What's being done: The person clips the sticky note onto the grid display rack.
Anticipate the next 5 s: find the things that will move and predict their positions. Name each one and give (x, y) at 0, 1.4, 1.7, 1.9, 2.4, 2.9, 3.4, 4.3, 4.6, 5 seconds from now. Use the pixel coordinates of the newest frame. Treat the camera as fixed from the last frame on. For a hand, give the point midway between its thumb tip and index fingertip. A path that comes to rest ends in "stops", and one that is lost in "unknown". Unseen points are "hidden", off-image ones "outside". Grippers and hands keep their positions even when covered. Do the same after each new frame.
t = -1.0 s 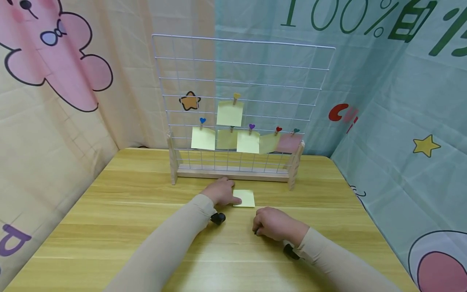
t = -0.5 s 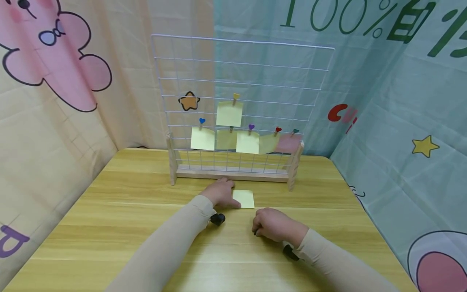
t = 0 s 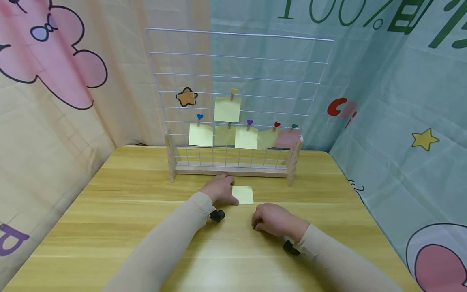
pale yellow sticky note: (242, 195) (242, 194) (243, 193) (243, 192) (243, 194) (241, 194) (246, 180) (254, 143) (253, 134) (253, 125)
small wooden clip with dark green heart: (255, 227) (256, 214) (257, 213) (257, 213) (257, 213) (260, 205) (268, 183) (275, 139) (276, 130) (276, 120)
left hand: (235, 194) (234, 195) (235, 192) (236, 190) (237, 188) (239, 185) (243, 170) (246, 135) (245, 127) (245, 117)
right hand: (254, 230) (254, 217) (254, 217) (254, 217) (254, 216) (255, 208) (266, 183) (276, 138) (277, 130) (276, 118)

